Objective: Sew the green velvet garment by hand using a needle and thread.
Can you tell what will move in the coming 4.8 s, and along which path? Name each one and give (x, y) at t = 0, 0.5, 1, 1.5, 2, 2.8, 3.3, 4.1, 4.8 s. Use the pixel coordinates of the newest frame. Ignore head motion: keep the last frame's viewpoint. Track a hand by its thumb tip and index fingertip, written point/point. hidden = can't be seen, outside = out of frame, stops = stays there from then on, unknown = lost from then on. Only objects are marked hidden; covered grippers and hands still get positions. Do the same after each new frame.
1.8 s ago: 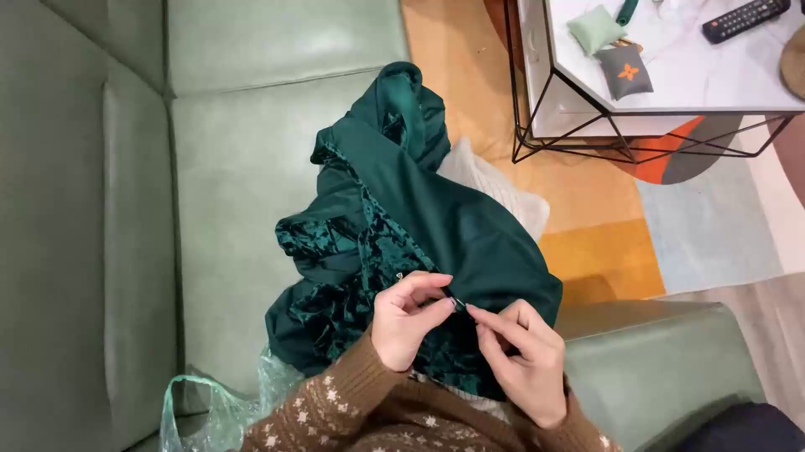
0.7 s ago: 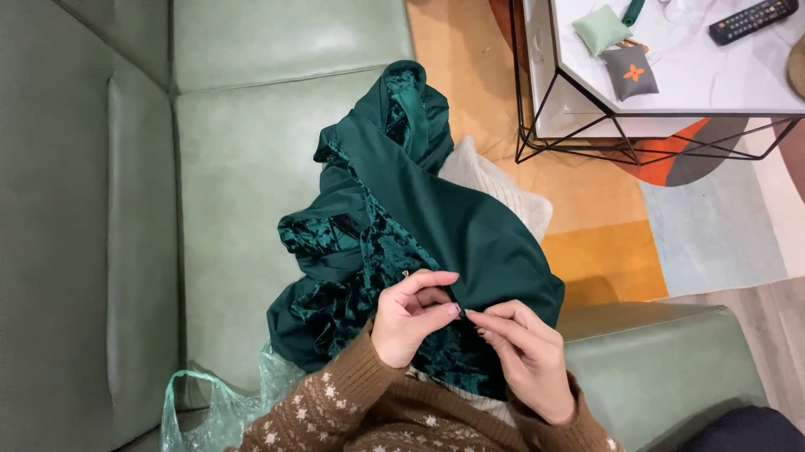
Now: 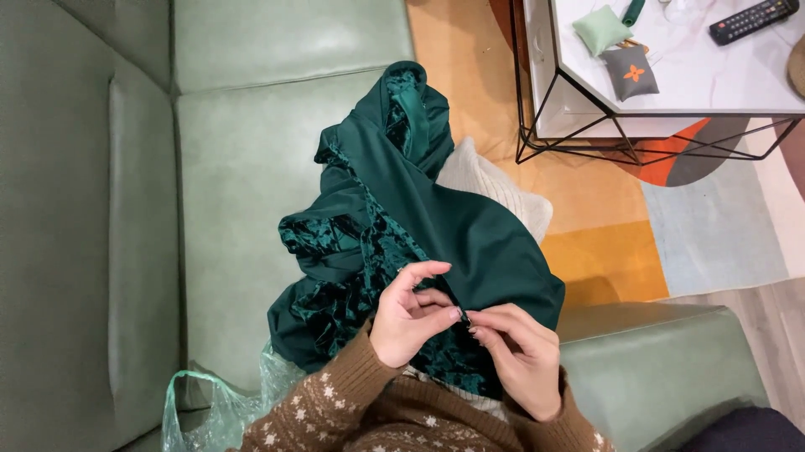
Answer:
sewing needle with thread: (465, 313) (458, 305) (457, 307) (455, 307) (453, 300) (450, 303) (452, 305) (443, 296) (443, 298)
left hand: (459, 314)/(448, 269) (446, 299)/(441, 269) (447, 304)/(445, 269) (448, 307)/(443, 272) (442, 297)/(437, 271) (440, 300)/(437, 268) (444, 302)/(440, 266) (432, 291)/(430, 265) (434, 295)/(432, 261)
right hand: (475, 325)/(469, 318) (481, 321)/(464, 309) (482, 321)/(464, 311) (476, 317)/(461, 311) (470, 316)/(459, 301) (466, 314)/(454, 306) (462, 311)/(456, 308) (472, 309)/(450, 299) (466, 308)/(449, 301)

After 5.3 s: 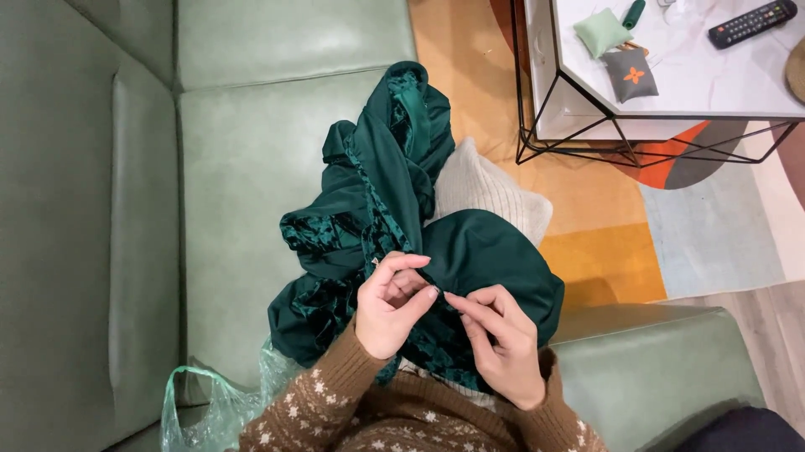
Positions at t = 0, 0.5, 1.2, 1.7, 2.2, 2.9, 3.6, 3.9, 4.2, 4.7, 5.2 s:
left hand: (434, 290)/(427, 263) (437, 296)/(432, 260) (435, 294)/(426, 264) (428, 286)/(425, 266) (430, 292)/(429, 265) (432, 296)/(429, 267) (434, 297)/(426, 266) (434, 298)/(426, 265) (435, 299)/(429, 263) (436, 296)/(429, 268) (441, 290)/(445, 271)

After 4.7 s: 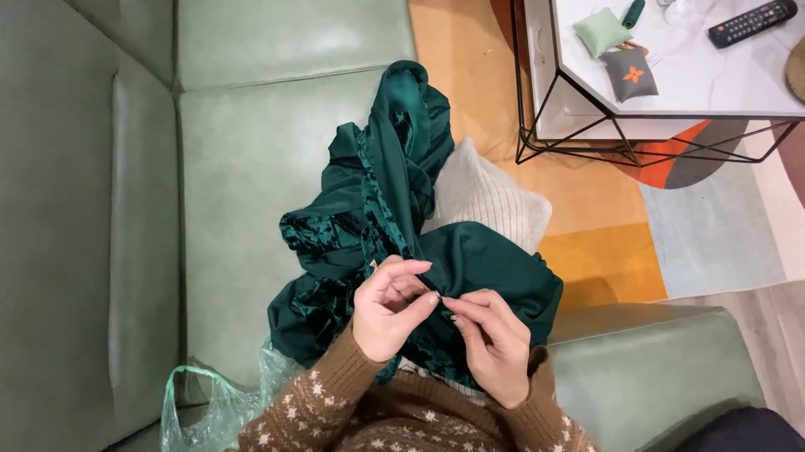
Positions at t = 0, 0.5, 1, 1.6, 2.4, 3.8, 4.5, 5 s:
sewing needle with thread: (441, 298) (445, 294) (477, 281) (533, 201) (559, 152) (520, 101) (504, 283) (492, 268)
left hand: (436, 295)/(428, 267) (441, 290)/(445, 271) (463, 282)/(469, 264) (486, 303)/(488, 291) (479, 297)/(482, 315) (509, 307)/(488, 317) (426, 251)/(424, 268) (418, 248)/(402, 238)
right hand: (457, 312)/(447, 303) (457, 302)/(450, 296) (482, 287)/(484, 278) (542, 197)/(538, 207) (567, 147)/(565, 159) (530, 93)/(527, 91) (535, 275)/(534, 278) (503, 274)/(497, 277)

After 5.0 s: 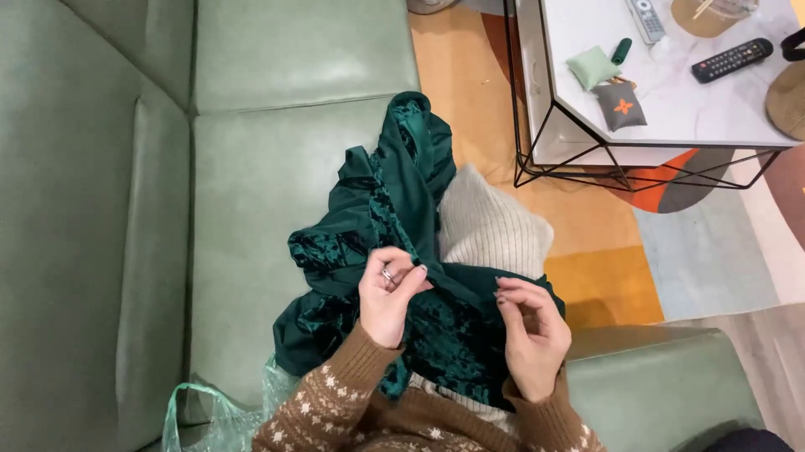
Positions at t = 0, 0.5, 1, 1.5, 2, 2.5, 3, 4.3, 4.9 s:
sewing needle with thread: (496, 290) (454, 297) (450, 302) (451, 301) (448, 304) (447, 304) stops
left hand: (423, 270)/(408, 260) (438, 296)/(436, 269) (442, 302)/(439, 271) (445, 304)/(441, 278) (445, 307)/(442, 277) (441, 307)/(438, 277) (441, 308)/(435, 279) (435, 299)/(434, 272) (436, 303)/(432, 271)
right hand: (506, 296)/(501, 298) (462, 311)/(458, 294) (466, 320)/(457, 302) (461, 321)/(455, 302) (459, 322)/(454, 305) (460, 322)/(451, 306) (452, 323)/(450, 308) (460, 319)/(445, 306) (453, 317)/(446, 307)

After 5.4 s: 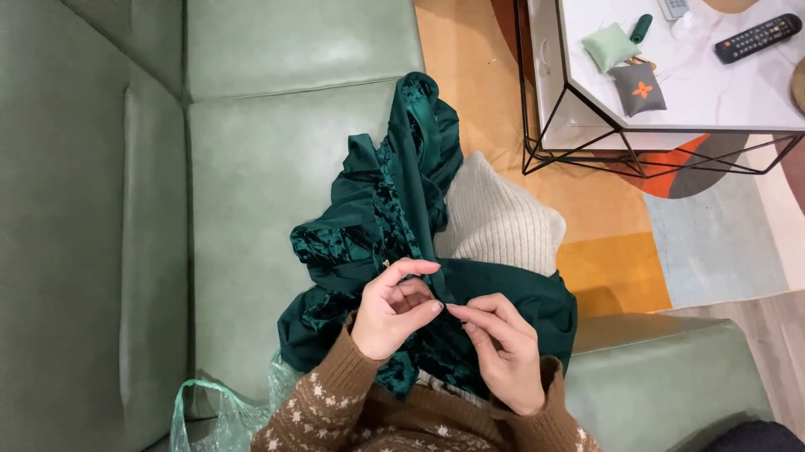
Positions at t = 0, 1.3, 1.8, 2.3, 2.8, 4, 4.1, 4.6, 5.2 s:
left hand: (441, 304)/(438, 269) (434, 289)/(435, 267) (436, 294)/(435, 269) (438, 298)/(434, 265) (442, 300)/(437, 271) (431, 286)/(432, 265) (433, 287)/(431, 265) stops

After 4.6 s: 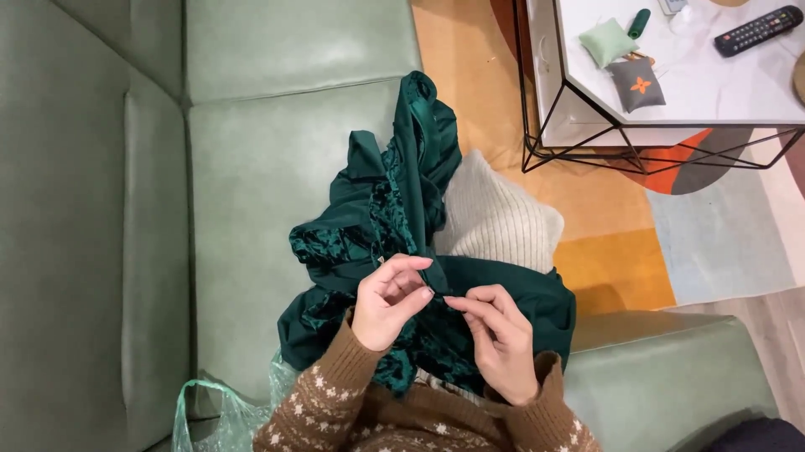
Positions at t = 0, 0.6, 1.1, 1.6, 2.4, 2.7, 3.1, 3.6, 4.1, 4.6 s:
sewing needle with thread: (440, 298) (440, 297) (441, 297) (442, 296) (445, 292) (453, 295) (463, 266) (527, 199) (542, 157) hidden
left hand: (431, 290)/(429, 265) (431, 292)/(429, 265) (434, 296)/(431, 263) (436, 295)/(430, 264) (439, 288)/(441, 262) (449, 292)/(451, 268) (449, 291)/(457, 256) (445, 311)/(464, 293) (462, 328)/(476, 300) (480, 321)/(458, 318)
right hand: (467, 308)/(449, 300) (460, 312)/(445, 300) (467, 305)/(448, 298) (458, 306)/(449, 299) (455, 301)/(451, 292) (456, 296)/(466, 294) (462, 267)/(466, 265) (534, 195)/(530, 193) (554, 156)/(562, 150) (550, 196)/(548, 207)

